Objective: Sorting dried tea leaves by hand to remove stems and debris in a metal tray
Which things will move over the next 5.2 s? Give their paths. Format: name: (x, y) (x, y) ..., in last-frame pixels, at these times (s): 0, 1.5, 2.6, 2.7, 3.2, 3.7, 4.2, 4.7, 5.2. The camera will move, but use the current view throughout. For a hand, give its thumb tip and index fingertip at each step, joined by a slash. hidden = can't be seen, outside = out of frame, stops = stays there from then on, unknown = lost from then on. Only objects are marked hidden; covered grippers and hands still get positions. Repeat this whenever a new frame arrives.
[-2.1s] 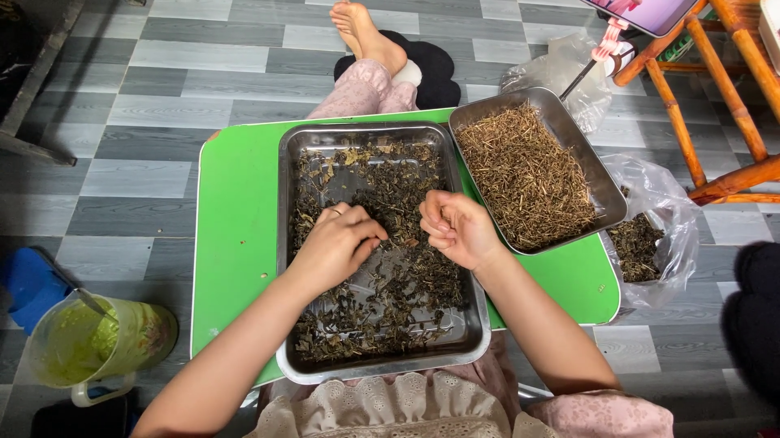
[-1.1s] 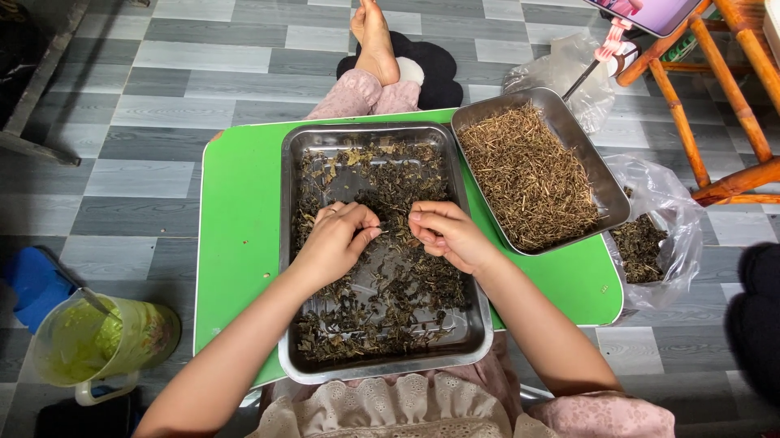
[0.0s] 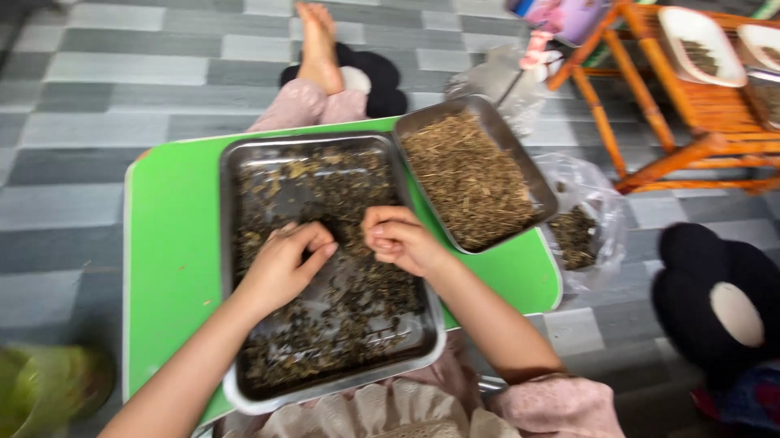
left hand: (331, 248)/(327, 251) (344, 264)/(341, 258) (349, 258)/(342, 253) (345, 254)/(343, 252) (349, 249)/(350, 246) (344, 254)/(344, 253) (338, 257)/(334, 258) (343, 265)/(335, 260) (341, 239)/(341, 238)
right hand: (369, 230)/(369, 239) (366, 217)/(374, 231) (362, 223)/(370, 237) (361, 225)/(370, 238) (348, 242)/(359, 260) (402, 225)/(404, 242) (388, 220)/(397, 235) (404, 214)/(403, 233) (377, 223)/(377, 240)

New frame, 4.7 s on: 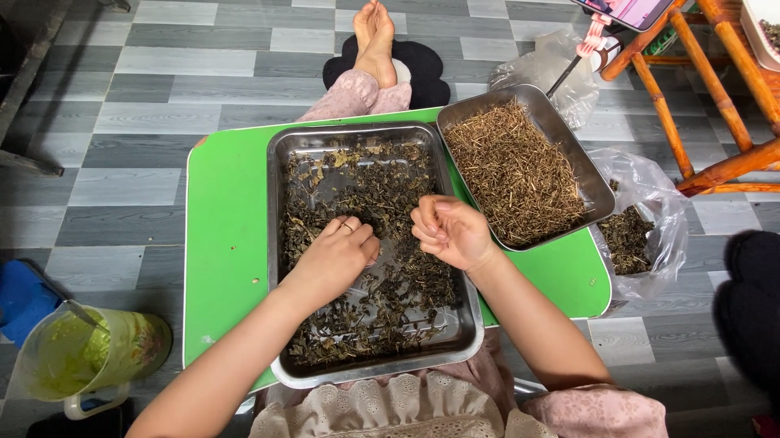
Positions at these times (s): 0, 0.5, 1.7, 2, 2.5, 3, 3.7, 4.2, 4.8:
small bunch of tea stems: hidden hidden (419, 234) (419, 235) hidden hidden (379, 302) (424, 296) (479, 288)
left hand: (375, 259)/(367, 253) (375, 233)/(375, 231) (360, 281)/(356, 274) (362, 277)/(358, 272) (395, 258)/(390, 255) (398, 278)/(406, 262) (311, 350)/(327, 333) (351, 284)/(357, 277) (371, 247)/(382, 238)
right hand: (439, 210)/(437, 229) (410, 218)/(410, 235) (403, 212)/(405, 235) (400, 206)/(402, 236) (387, 224)/(389, 255) (456, 224)/(453, 250) (368, 280)/(371, 300) (437, 260)/(437, 279) (473, 259)/(471, 278)

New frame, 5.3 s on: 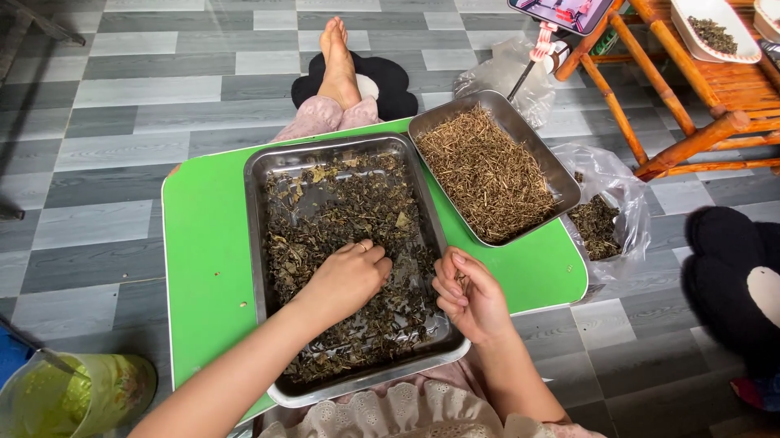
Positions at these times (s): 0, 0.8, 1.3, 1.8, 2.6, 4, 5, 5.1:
small bunch of tea stems: (464, 283) hidden hidden hidden hidden hidden (444, 287) (444, 288)
left hand: (384, 282)/(379, 277) (406, 284)/(405, 282) (411, 293)/(417, 285) (415, 297)/(417, 288) (410, 296)/(407, 283) (352, 247)/(379, 229) (374, 274)/(368, 273) (379, 268)/(377, 270)
right hand: (453, 256)/(453, 275) (411, 283)/(420, 296) (426, 280)/(430, 299) (424, 282)/(431, 299) (430, 282)/(442, 297) (444, 266)/(444, 276) (435, 275)/(434, 283) (433, 276)/(433, 285)

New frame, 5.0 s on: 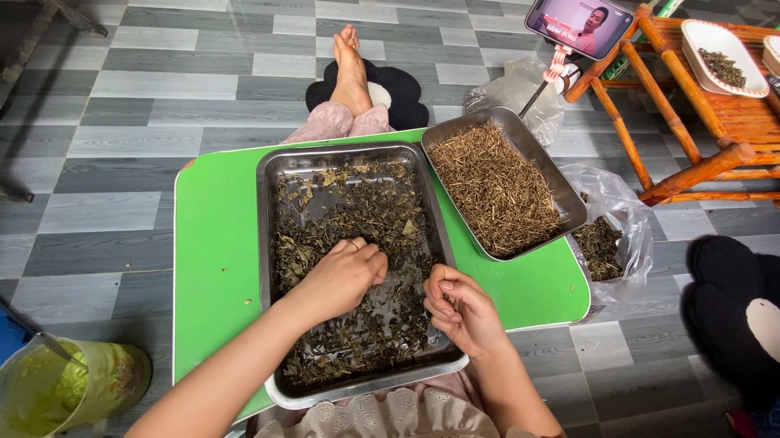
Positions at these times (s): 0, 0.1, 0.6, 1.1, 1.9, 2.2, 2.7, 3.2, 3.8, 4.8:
small bunch of tea stems: (448, 298) (449, 299) (420, 320) hidden hidden (423, 320) (424, 322) (429, 319) (437, 316) (428, 326)
left hand: (379, 280)/(373, 279) (385, 275)/(383, 276) (414, 307)/(419, 300) (372, 290)/(383, 282) (398, 295)/(398, 289) (413, 312)/(419, 306) (416, 304)/(419, 298) (374, 262)/(386, 254) (383, 309)/(386, 294) (402, 292)/(409, 286)
right hand: (440, 285)/(439, 293) (439, 286)/(437, 295) (420, 278)/(411, 319) (452, 277)/(461, 303) (426, 287)/(430, 309) (421, 286)/(414, 319) (417, 292)/(412, 317) (419, 296)/(419, 312) (435, 277)/(427, 302) (410, 308)/(420, 321)

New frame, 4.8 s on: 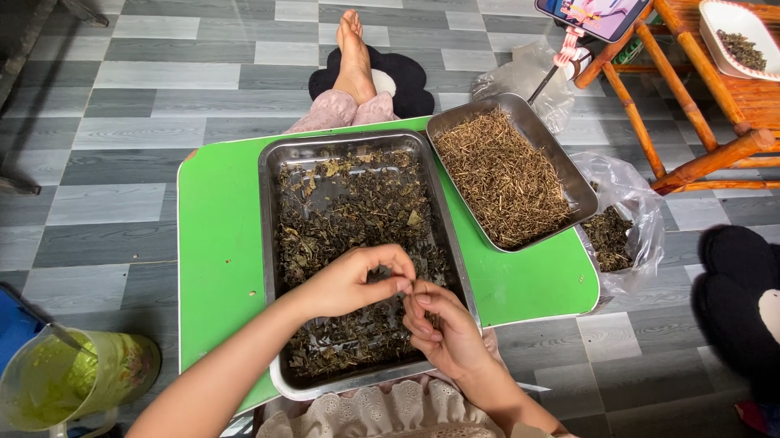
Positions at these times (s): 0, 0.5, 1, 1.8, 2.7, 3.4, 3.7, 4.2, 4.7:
small bunch of tea stems: (433, 319) (429, 323) (433, 317) (438, 308) stops
left hand: (407, 284)/(414, 279) (414, 305)/(412, 303) (394, 310)/(396, 296) (409, 276)/(404, 275) (386, 262)/(389, 254) (392, 289)/(396, 280) (407, 288)/(405, 282) (412, 286)/(414, 279) (403, 267)/(413, 252)
right hand: (415, 301)/(424, 313) (415, 307)/(418, 319) (442, 296)/(439, 315) (428, 284)/(428, 307) (438, 280)/(440, 297) (430, 281)/(431, 297) (431, 278)/(426, 298) (423, 282)/(423, 296) (429, 275)/(431, 294)

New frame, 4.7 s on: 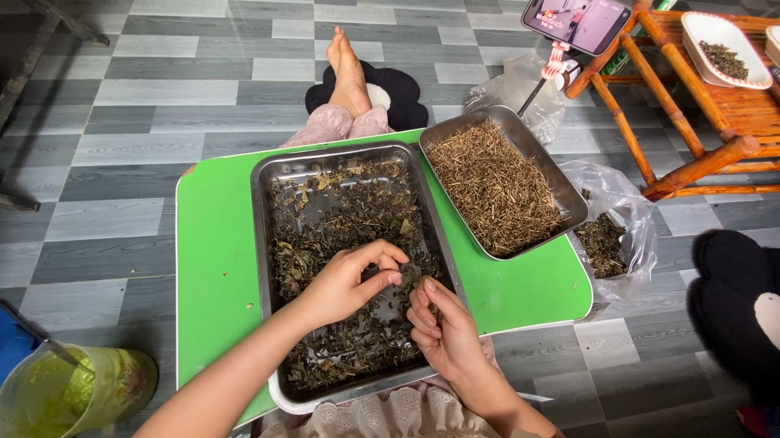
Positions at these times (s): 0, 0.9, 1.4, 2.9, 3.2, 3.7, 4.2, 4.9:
left hand: (398, 277)/(407, 263) (421, 312)/(416, 304) (412, 300)/(410, 294) (359, 263)/(355, 259) (361, 251)/(369, 246) (390, 286)/(395, 282) (377, 259)/(383, 252) (366, 275)/(374, 263)

